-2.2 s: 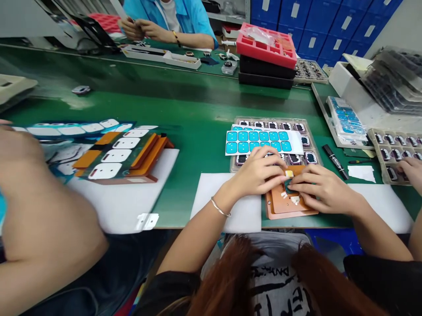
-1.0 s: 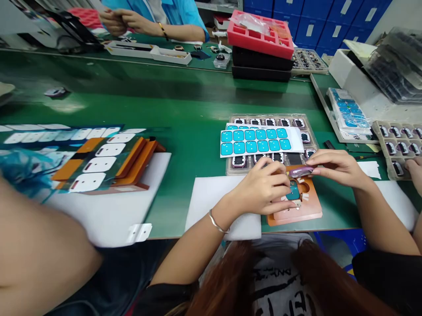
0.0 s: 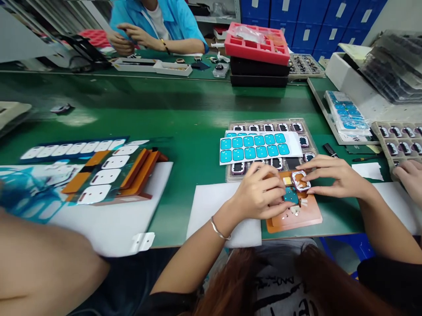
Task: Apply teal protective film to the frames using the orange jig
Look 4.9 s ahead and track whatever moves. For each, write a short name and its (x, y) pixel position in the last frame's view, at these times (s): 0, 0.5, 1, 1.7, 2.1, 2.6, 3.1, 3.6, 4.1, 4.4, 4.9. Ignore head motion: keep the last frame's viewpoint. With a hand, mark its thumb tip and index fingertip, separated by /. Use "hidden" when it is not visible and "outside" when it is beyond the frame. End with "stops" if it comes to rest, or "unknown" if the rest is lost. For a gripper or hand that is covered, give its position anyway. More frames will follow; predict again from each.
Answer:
purple watch frame: (301, 181) (292, 194) (296, 198) (297, 161) (302, 161) (295, 161) stops
purple watch frame: (276, 163) (276, 163) (276, 163) (276, 163) (276, 163) (275, 162) (288, 190) (283, 185) (283, 184) (279, 178) (278, 172)
teal protective film: hidden hidden hidden hidden hidden hidden (281, 147) (282, 151) (310, 165) (302, 184) (293, 195)
left hand: (294, 203)/(284, 197) (295, 207)/(287, 185) (301, 220)/(298, 184) (267, 169)/(275, 167) (273, 171)/(271, 169) (276, 167)/(272, 166) (287, 199)/(290, 191) (290, 202)/(290, 177) (288, 198)/(288, 178) (285, 190)/(285, 173) (285, 184)/(281, 165)
right hand: (308, 191)/(301, 183) (297, 208)/(294, 195) (298, 211)/(299, 191) (298, 169)/(290, 154) (304, 168)/(294, 161) (296, 166)/(292, 167) (280, 148)/(284, 141) (278, 152)/(285, 145) (310, 169)/(321, 156) (306, 189)/(303, 185) (303, 196)/(292, 201)

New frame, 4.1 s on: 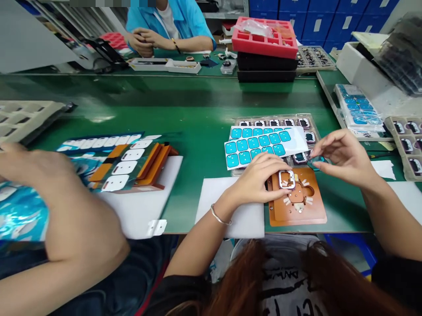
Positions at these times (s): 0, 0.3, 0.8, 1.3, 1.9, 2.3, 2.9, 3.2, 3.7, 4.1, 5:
purple watch frame: (286, 179) (283, 173) (282, 167) (291, 176) (297, 176) (292, 182) (305, 177) (305, 176) (296, 190) (296, 190) (315, 181)
teal protective film: (315, 160) (306, 180) (297, 190) (296, 197) (296, 197) (296, 197) (297, 197) (296, 195) (296, 192) (296, 192) (315, 180)
left hand: (291, 193)/(292, 173) (289, 184)/(289, 168) (288, 179)/(286, 160) (295, 197)/(296, 168) (299, 195)/(295, 176) (293, 188)/(301, 170) (299, 220)/(302, 202) (299, 217)/(300, 198) (300, 209)/(297, 179) (299, 206)/(296, 180) (279, 164)/(276, 144)
right hand: (315, 165)/(326, 151) (310, 185)/(307, 181) (307, 191)/(296, 196) (312, 182)/(304, 187) (308, 180)/(304, 169) (296, 195)/(292, 179) (316, 192)/(308, 172) (314, 188)/(308, 177) (306, 201)/(299, 193) (306, 202)/(300, 193) (321, 199)/(315, 171)

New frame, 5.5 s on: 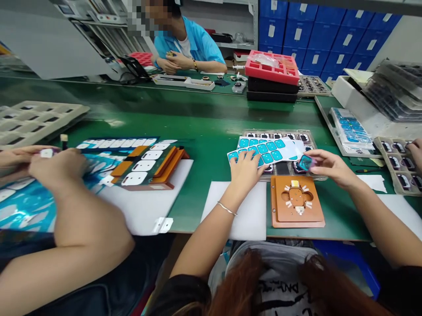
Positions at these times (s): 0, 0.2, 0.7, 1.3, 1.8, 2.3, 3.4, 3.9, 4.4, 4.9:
purple watch frame: (306, 162) (290, 163) (283, 166) stops
purple watch frame: (305, 138) (305, 138) (305, 138) (305, 138) (305, 138) (305, 138) (305, 137) (307, 165) (306, 177) (295, 188)
white sheet of teal films: (262, 153) (261, 150) (261, 151) (271, 157) (259, 148) stops
teal protective film: hidden hidden hidden (286, 161) (315, 159) (297, 194) stops
left hand: (265, 165)/(261, 156) (265, 162)/(259, 156) (264, 163)/(265, 156) (272, 167)/(274, 162) (271, 165)/(269, 166) (282, 172)/(280, 176) (297, 215)/(298, 205) (296, 215)/(300, 206) (297, 219)/(300, 204) (300, 209)/(292, 183)
right hand: (308, 171)/(302, 157) (289, 172)/(285, 160) (286, 159)/(285, 160) (283, 166)/(288, 157) (311, 162)/(323, 152) (301, 203)/(294, 202) (302, 142)/(302, 140) (314, 167)/(313, 159) (313, 191)/(310, 181) (304, 206)/(300, 195)

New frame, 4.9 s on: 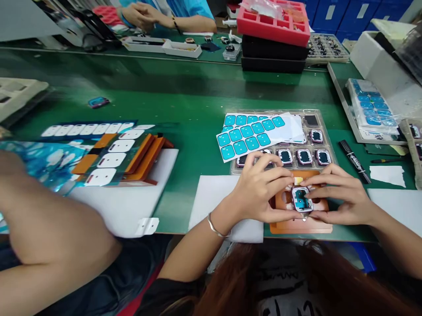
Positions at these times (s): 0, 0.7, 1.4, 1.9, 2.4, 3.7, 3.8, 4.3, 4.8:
purple watch frame: (302, 199) (309, 200) (327, 121) (309, 123) (312, 121) stops
teal protective film: hidden hidden hidden hidden (265, 140) (303, 191) (301, 193) (297, 201) (300, 197)
left hand: (305, 218)/(296, 184) (310, 223)/(313, 185) (265, 148)/(259, 133) (262, 147)/(254, 132) (263, 149)/(258, 138) (289, 177)/(287, 174) (294, 191)/(292, 187) (298, 218)/(295, 208) (245, 154)/(229, 128)
right hand: (309, 212)/(306, 199) (306, 209)/(311, 187) (318, 132)/(322, 116) (293, 128)/(289, 125) (267, 148)/(266, 136) (315, 200)/(308, 208) (312, 204)/(301, 209) (305, 217)/(299, 216) (310, 152)/(306, 151)

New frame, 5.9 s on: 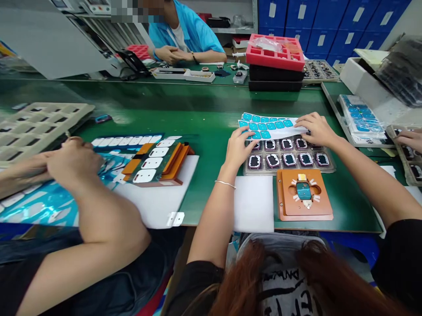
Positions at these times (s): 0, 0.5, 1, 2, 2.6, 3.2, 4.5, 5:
purple watch frame: (301, 143) (304, 143) (310, 180) (313, 178) (304, 190) (310, 186) hidden hidden
left hand: (256, 141)/(255, 136) (269, 153)/(268, 149) (302, 212)/(304, 197) (304, 213)/(304, 199) (305, 201)/(301, 182) (313, 217)/(317, 169) (248, 132)/(245, 130) (254, 128)/(255, 129)
right hand: (302, 136)/(294, 131) (305, 147)/(305, 145) (319, 188)/(315, 188) (320, 186)/(314, 180) (313, 199)/(307, 193) (310, 201)/(312, 174) (269, 141)/(265, 133) (273, 142)/(271, 131)

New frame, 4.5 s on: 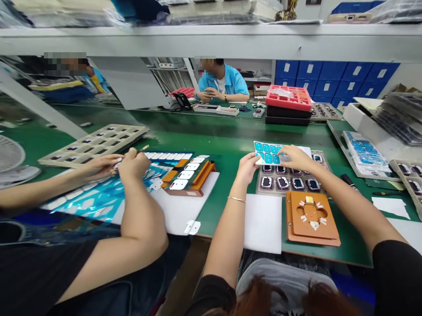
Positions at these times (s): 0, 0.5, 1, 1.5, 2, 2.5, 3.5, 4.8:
purple watch frame: (266, 183) (266, 183) (266, 183) (266, 183) (280, 183) (292, 182) (320, 198) (313, 208)
teal protective film: hidden (277, 159) (310, 148) (318, 200) (310, 210) (308, 210) (310, 210) (313, 209)
left hand: (263, 156)/(260, 154) (268, 153)/(269, 154) (265, 155)/(263, 157) (288, 189)/(283, 188) (283, 190)/(283, 186) (294, 188)/(296, 186) (306, 235)/(308, 214) (312, 224)/(309, 201)
right hand: (280, 164)/(277, 158) (283, 166)/(282, 157) (305, 156)/(307, 149) (320, 199)/(321, 194) (313, 206)/(312, 205) (310, 208)/(309, 208) (321, 207)/(320, 200) (318, 218)/(315, 208)

